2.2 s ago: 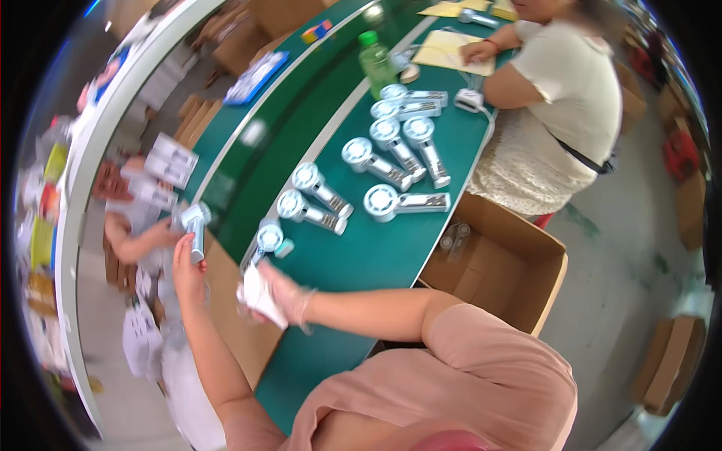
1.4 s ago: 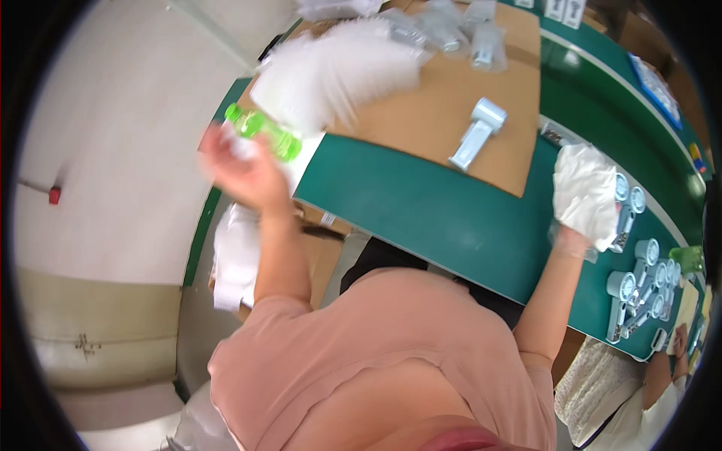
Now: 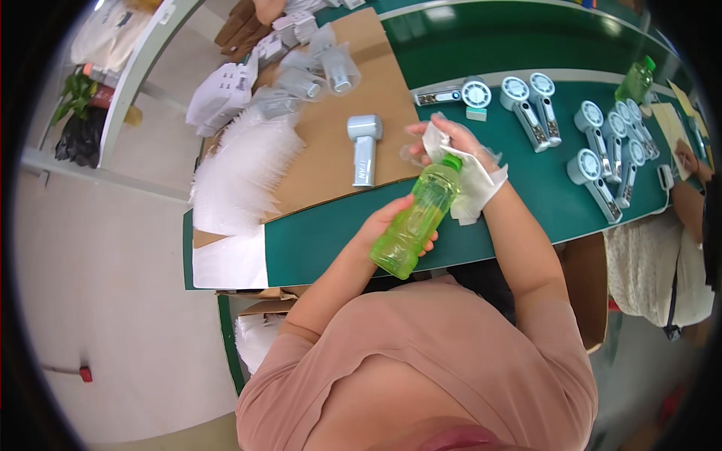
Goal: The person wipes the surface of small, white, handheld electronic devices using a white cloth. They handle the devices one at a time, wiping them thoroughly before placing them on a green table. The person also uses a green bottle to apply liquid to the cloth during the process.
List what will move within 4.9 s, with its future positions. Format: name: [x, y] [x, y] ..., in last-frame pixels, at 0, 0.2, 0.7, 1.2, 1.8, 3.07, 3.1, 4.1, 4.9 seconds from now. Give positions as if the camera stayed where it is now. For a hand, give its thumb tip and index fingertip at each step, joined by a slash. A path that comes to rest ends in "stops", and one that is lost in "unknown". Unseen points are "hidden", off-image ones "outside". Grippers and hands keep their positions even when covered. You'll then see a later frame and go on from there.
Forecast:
green plastic bottle: [416, 219] [416, 219] [401, 222] [208, 251] [215, 266] stops
white wiping cloth: [469, 180] [469, 178] [460, 193] [459, 190] [458, 188] [379, 156] [382, 155] [403, 143] [404, 151]
pale blue handheld fan: [364, 147] [364, 147] [364, 147] [364, 147] [364, 147] [385, 177] [386, 175] [400, 168] [404, 131]
left hand: [404, 195]/[433, 212] [407, 199]/[431, 213] [399, 241]/[407, 200] [215, 243]/[202, 252] [264, 236]/[226, 252] [393, 189]/[373, 173] [392, 189]/[373, 173] [391, 188]/[375, 169] [408, 170]/[386, 152]
right hand: [437, 116]/[413, 131] [436, 115]/[412, 130] [429, 125]/[427, 132] [439, 121]/[433, 135] [439, 118]/[434, 135] [389, 153]/[393, 145] [391, 154]/[394, 146] [410, 136]/[409, 131] [413, 134]/[399, 133]

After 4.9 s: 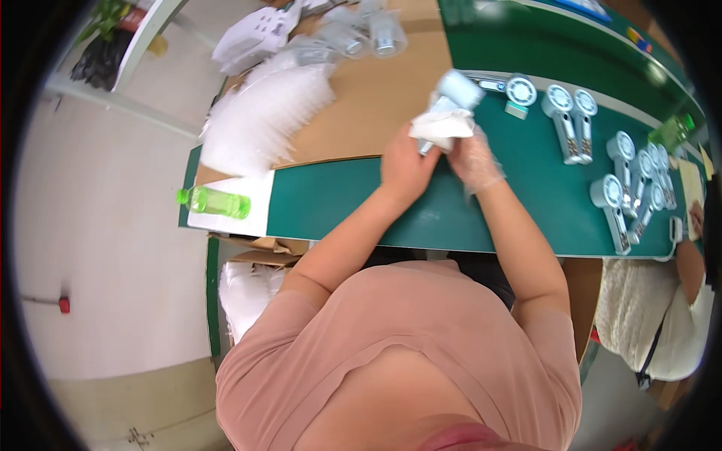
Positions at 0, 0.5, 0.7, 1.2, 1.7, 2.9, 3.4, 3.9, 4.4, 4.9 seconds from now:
white wiping cloth: [441, 126] [428, 144] [418, 152] [426, 151] [424, 151] [440, 133] [457, 143] [474, 135] [482, 132] [485, 133]
pale blue handheld fan: [448, 106] [451, 95] [450, 104] [466, 130] [429, 120] [459, 101] [473, 93] [485, 83] [490, 83] [491, 81]
left hand: [441, 145]/[423, 122] [449, 185]/[453, 165] [437, 183]/[439, 168] [438, 173]/[439, 154] [431, 165]/[436, 153] [428, 169]/[441, 159] [446, 183]/[459, 169] [436, 205]/[451, 189] [416, 182]/[432, 172] [415, 181]/[430, 171]
right hand: [455, 112]/[440, 107] [426, 134]/[422, 120] [424, 139]/[419, 126] [433, 152]/[428, 131] [421, 139]/[431, 125] [439, 118]/[441, 109] [470, 125]/[450, 110] [505, 98]/[473, 87] [507, 97]/[477, 88] [508, 95]/[480, 85]

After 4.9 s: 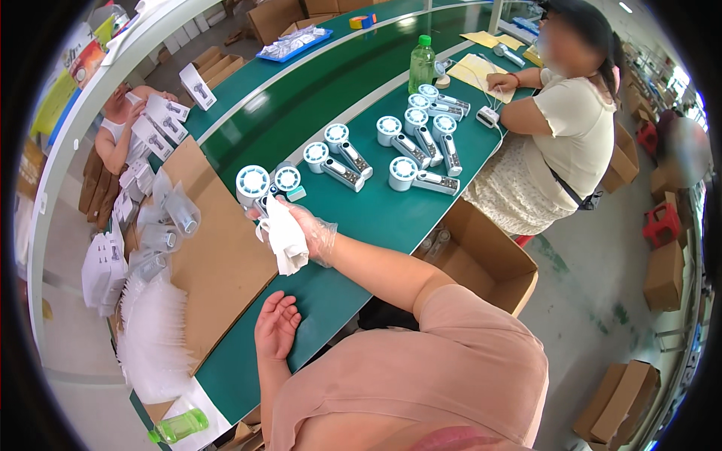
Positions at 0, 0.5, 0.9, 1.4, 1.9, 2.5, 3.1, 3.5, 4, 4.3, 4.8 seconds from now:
white wiping cloth: [285, 237] [269, 246] [275, 251] [277, 252] [285, 252] [293, 276] [277, 276] [277, 282] [281, 300] [282, 299] [261, 304]
pale blue handheld fan: [259, 197] [257, 212] [247, 231] [245, 231] [239, 235] [244, 280] [229, 258] [230, 253] [247, 275] [245, 278] [227, 287]
clear bubble wrap bag: hidden hidden hidden [151, 351] [211, 293] [210, 291] [187, 252] [190, 222] [220, 267] [220, 274] [213, 281]
left hand: [277, 309]/[280, 293] [279, 310]/[282, 294] [247, 308]/[247, 303] [170, 354]/[174, 361] [247, 272]/[246, 273] [235, 274]/[238, 273] [233, 283]/[224, 278] [239, 255]/[242, 250] [232, 260]/[227, 258] [226, 269]/[225, 268] [201, 273]/[204, 277]
right hand: [277, 195]/[255, 208] [259, 237]/[255, 207] [262, 246]/[257, 227] [264, 246]/[260, 228] [264, 238]/[261, 227] [267, 272]/[269, 268] [253, 255]/[253, 260] [257, 250]/[254, 264] [253, 287]/[262, 291] [259, 296]/[260, 294] [279, 318]/[235, 285]

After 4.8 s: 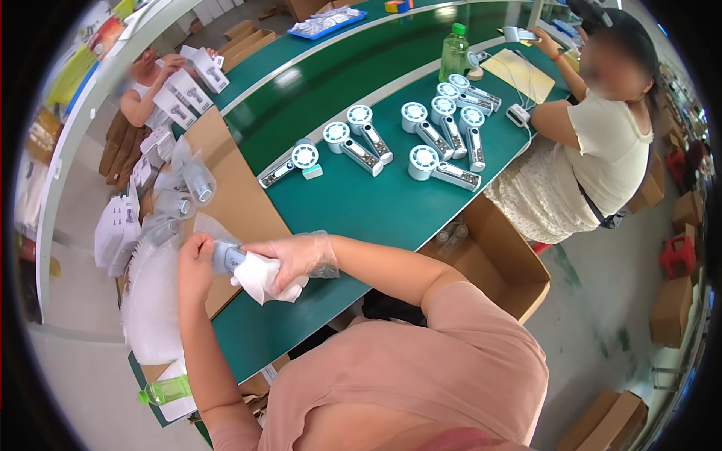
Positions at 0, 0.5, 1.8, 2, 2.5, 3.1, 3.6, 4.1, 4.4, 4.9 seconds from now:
white wiping cloth: [263, 278] [275, 266] [255, 193] [268, 164] [281, 229] [280, 243] [297, 274] [274, 233] [254, 248] [264, 263]
pale blue handheld fan: [230, 258] [244, 257] [243, 227] [216, 198] [229, 197] [215, 174] stops
pale blue handheld fan: [352, 148] [352, 148] [352, 148] [352, 148] [352, 148] [352, 148] [348, 150] [227, 243] [270, 271] [271, 275]
clear bubble wrap bag: [219, 250] [235, 263] [245, 227] [214, 192] [230, 197] [216, 176] stops
left hand: [208, 241]/[211, 246] [211, 243]/[217, 248] [204, 198]/[211, 201] [174, 156]/[177, 156] [255, 222]/[255, 203] [314, 156]/[314, 137] [372, 161]/[360, 158] [231, 274]/[216, 255] [268, 280]/[261, 267] [278, 276]/[281, 273]
right hand: [279, 294]/[240, 257] [260, 268]/[253, 256] [237, 189]/[236, 176] [249, 164]/[249, 156] [275, 230]/[272, 223] [283, 238]/[282, 233] [282, 260]/[273, 254] [273, 223]/[267, 218] [241, 214]/[233, 209] [249, 257]/[238, 246]

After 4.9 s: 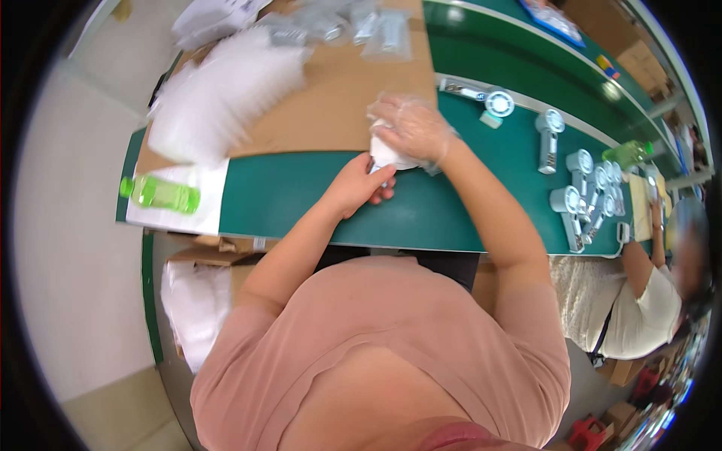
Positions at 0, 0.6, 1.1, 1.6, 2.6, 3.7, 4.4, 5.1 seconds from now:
white wiping cloth: [388, 148] [426, 156] [428, 122] [407, 147] [427, 156] [424, 175] [419, 167] [438, 171]
pale blue handheld fan: [376, 161] [399, 175] [435, 114] [442, 107] [435, 103] hidden [400, 120] [408, 133]
clear bubble wrap bag: hidden hidden hidden hidden [342, 104] [346, 83] [393, 67] [356, 71]
clear bubble wrap bag: hidden hidden hidden hidden [304, 122] [353, 135] stops
left hand: [391, 170]/[390, 169] [390, 205]/[391, 182] [433, 155]/[424, 148] [419, 169]/[421, 177] [369, 132]/[358, 128] [408, 128]/[409, 125] [382, 112]/[383, 103] [366, 96]/[367, 90]
right hand: [380, 130]/[376, 112] [426, 122]/[414, 123] [448, 116]/[429, 110] [410, 143]/[405, 141] [423, 138]/[419, 134] [414, 140]/[405, 148] [420, 130]/[406, 136] [425, 148]/[421, 151]

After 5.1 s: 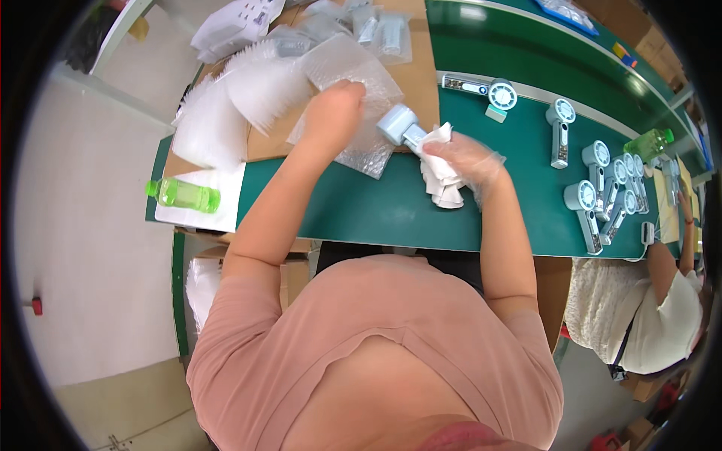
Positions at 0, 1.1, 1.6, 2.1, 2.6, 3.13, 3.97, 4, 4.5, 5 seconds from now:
white wiping cloth: [441, 169] [431, 168] [419, 170] [414, 170] [421, 148] [410, 155] [448, 164] [451, 166] [440, 165] [438, 168]
pale blue handheld fan: [408, 132] [401, 130] [385, 135] [397, 133] [421, 95] [398, 100] [431, 93] [432, 92] [414, 101] [409, 132]
clear bubble wrap bag: [352, 76] [354, 97] [344, 98] [351, 83] [405, 23] [379, 36] [415, 44] [416, 44] [413, 91] [409, 138]
left hand: [364, 99]/[365, 92] [378, 103]/[379, 104] [354, 109]/[356, 110] [389, 117]/[387, 112] [393, 108]/[390, 101] [380, 113]/[385, 106] [377, 83]/[380, 88] [375, 84]/[379, 88] [383, 89]/[387, 92] [380, 110]/[382, 110]
right hand: [425, 146]/[423, 149] [416, 145]/[414, 149] [404, 145]/[407, 150] [403, 141]/[402, 146] [424, 118]/[411, 125] [418, 117]/[401, 124] [448, 155]/[416, 122] [448, 162]/[416, 119] [442, 144]/[419, 101] [446, 166]/[444, 154]

